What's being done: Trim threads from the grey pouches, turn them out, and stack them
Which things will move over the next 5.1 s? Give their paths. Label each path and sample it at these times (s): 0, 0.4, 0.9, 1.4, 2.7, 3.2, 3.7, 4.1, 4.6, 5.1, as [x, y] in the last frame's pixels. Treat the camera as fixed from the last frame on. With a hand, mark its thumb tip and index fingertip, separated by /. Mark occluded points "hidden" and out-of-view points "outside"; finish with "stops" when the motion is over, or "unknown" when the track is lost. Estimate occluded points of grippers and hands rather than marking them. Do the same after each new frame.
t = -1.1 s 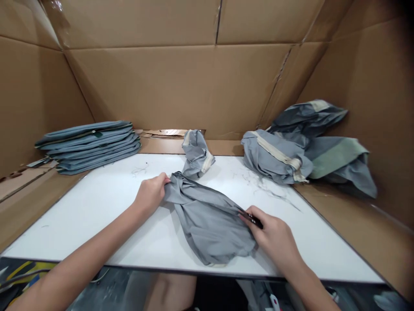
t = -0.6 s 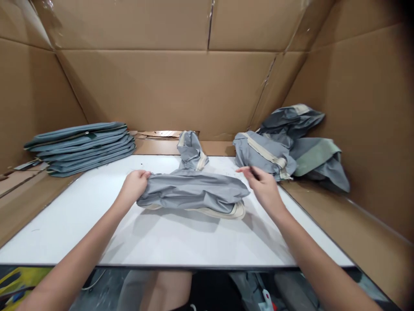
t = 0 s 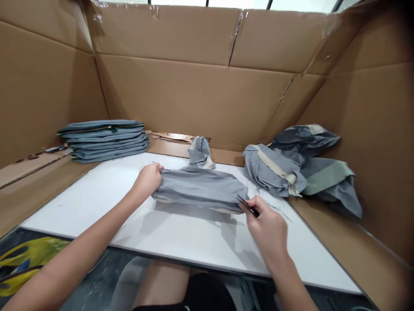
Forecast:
grey zip pouch with green panel: [201, 190] [197, 185] [208, 188] [198, 206] [185, 197] [199, 192] [201, 198] stops
black thread snips: [248, 206] [249, 183] [257, 162] [247, 202] [230, 192] [241, 219] [244, 221] [245, 227] [242, 222] [245, 224]
left hand: [161, 169]/[164, 175] [144, 157]/[150, 164] [162, 183]/[160, 174] [159, 175]/[157, 180] [197, 229]/[205, 227] [201, 202]/[204, 207] [206, 215]/[214, 218] [203, 215]/[213, 219] [204, 217]/[216, 221] [207, 218]/[218, 222]
right hand: [241, 207]/[241, 207] [237, 187]/[251, 196] [251, 164]/[259, 168] [239, 200]/[242, 193] [219, 199]/[230, 205] [241, 221]/[241, 217] [242, 224]/[238, 221] [247, 233]/[241, 221] [244, 229]/[237, 216] [250, 236]/[237, 217]

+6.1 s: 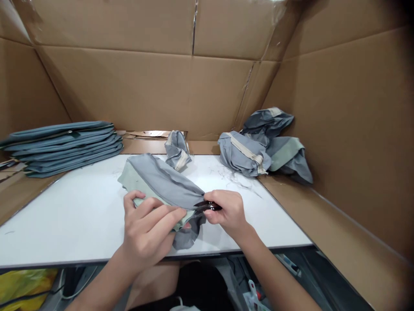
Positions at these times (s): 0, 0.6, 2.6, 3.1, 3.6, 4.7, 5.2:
grey zip pouch with green panel: [162, 195] [163, 190] [157, 194] [167, 191] [179, 190] [179, 188] [182, 188]
black thread snips: [207, 206] [244, 192] [212, 171] [221, 170] [219, 171] [222, 171] [221, 166]
left hand: [180, 211]/[184, 213] [182, 217]/[195, 214] [118, 224]/[129, 213] unknown
right hand: [205, 212]/[205, 206] [230, 187]/[234, 199] [194, 178]/[207, 176] [204, 177]/[211, 176] [207, 176]/[207, 175] [206, 176]/[210, 173] [205, 176]/[216, 175]

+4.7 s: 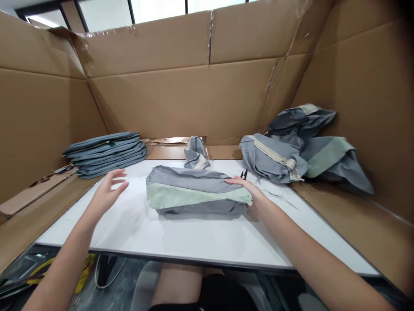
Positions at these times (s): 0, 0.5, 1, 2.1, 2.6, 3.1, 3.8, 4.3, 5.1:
grey zip pouch with green panel: [198, 192] [201, 192] [190, 197] [196, 194] [195, 188] stops
black thread snips: [244, 175] [242, 170] hidden [166, 153] [215, 210] [218, 204] [220, 202] [219, 201] [235, 192]
left hand: [130, 178]/[125, 172] [147, 174]/[144, 188] [158, 196]/[153, 181] [162, 198]/[155, 183] [179, 207]/[192, 202] [183, 204]/[194, 203] [182, 204]/[192, 200] [183, 204]/[191, 202] [182, 204]/[185, 191]
right hand: [226, 180]/[230, 178] [225, 180]/[237, 180] [174, 177]/[182, 182] [158, 158]/[169, 161] [216, 215]/[219, 209] [214, 206]/[221, 203] [216, 205]/[223, 201] [217, 206]/[224, 201] [226, 194]/[232, 193]

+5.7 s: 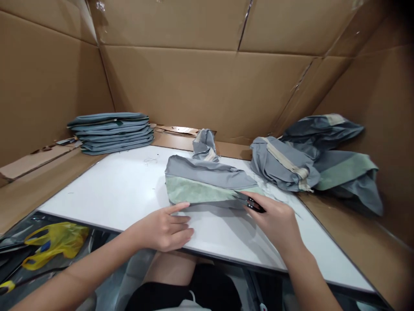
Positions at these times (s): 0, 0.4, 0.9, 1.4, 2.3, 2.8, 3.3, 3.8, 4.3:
grey zip pouch with green panel: [211, 184] [209, 184] [207, 180] [209, 166] [209, 159] [186, 169] [191, 174] [191, 179] [191, 178]
black thread snips: [249, 202] [243, 205] [251, 173] [250, 154] [265, 149] [279, 186] [264, 190] [249, 194] [277, 203]
left hand: [189, 237]/[192, 234] [192, 201]/[205, 195] [168, 238]/[163, 228] [171, 192]/[163, 167] [158, 164]/[162, 168] [151, 151]/[148, 156] [152, 156]/[146, 148] [215, 156]/[208, 157] [211, 160]/[207, 150]
right hand: [250, 202]/[241, 195] [244, 205]/[235, 198] [246, 173]/[244, 171] [242, 157]/[242, 160] [254, 146]/[250, 141] [267, 178]/[254, 175] unknown

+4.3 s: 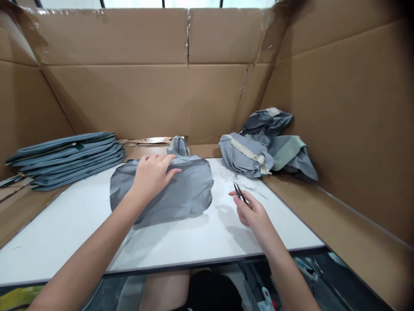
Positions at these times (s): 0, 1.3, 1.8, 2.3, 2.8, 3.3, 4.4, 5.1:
grey zip pouch with green panel: [163, 190] [167, 194] [171, 193] [170, 195] [174, 202] [176, 202] [175, 197] [171, 202]
black thread snips: [241, 194] hidden [230, 209] [165, 181] [121, 185] [119, 184] [174, 162] [252, 223]
left hand: [178, 168]/[173, 159] [113, 192]/[120, 184] [121, 211]/[116, 192] [126, 200]/[128, 190] [126, 200]/[132, 192] [125, 199]/[131, 191] [124, 201]/[131, 195] [123, 212]/[123, 202]

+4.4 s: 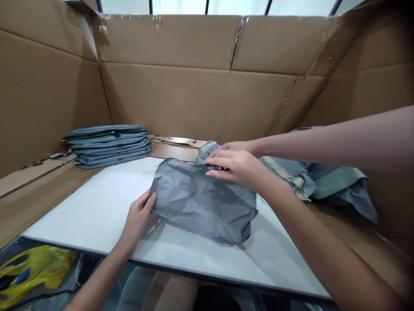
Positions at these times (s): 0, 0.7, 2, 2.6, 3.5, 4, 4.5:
grey zip pouch with green panel: [204, 201] [198, 205] [202, 200] [208, 190] [208, 194] [209, 194] [209, 190]
black thread snips: [215, 167] [290, 251] hidden [261, 212] [201, 161] [200, 159] [228, 152]
left hand: [157, 195]/[160, 190] [154, 204]/[151, 194] [199, 163]/[194, 166] [194, 160]/[190, 166] [189, 158]/[188, 167] [188, 158]/[191, 165] [191, 156]/[196, 161]
right hand: [211, 172]/[206, 167] [285, 251]/[278, 243] unknown

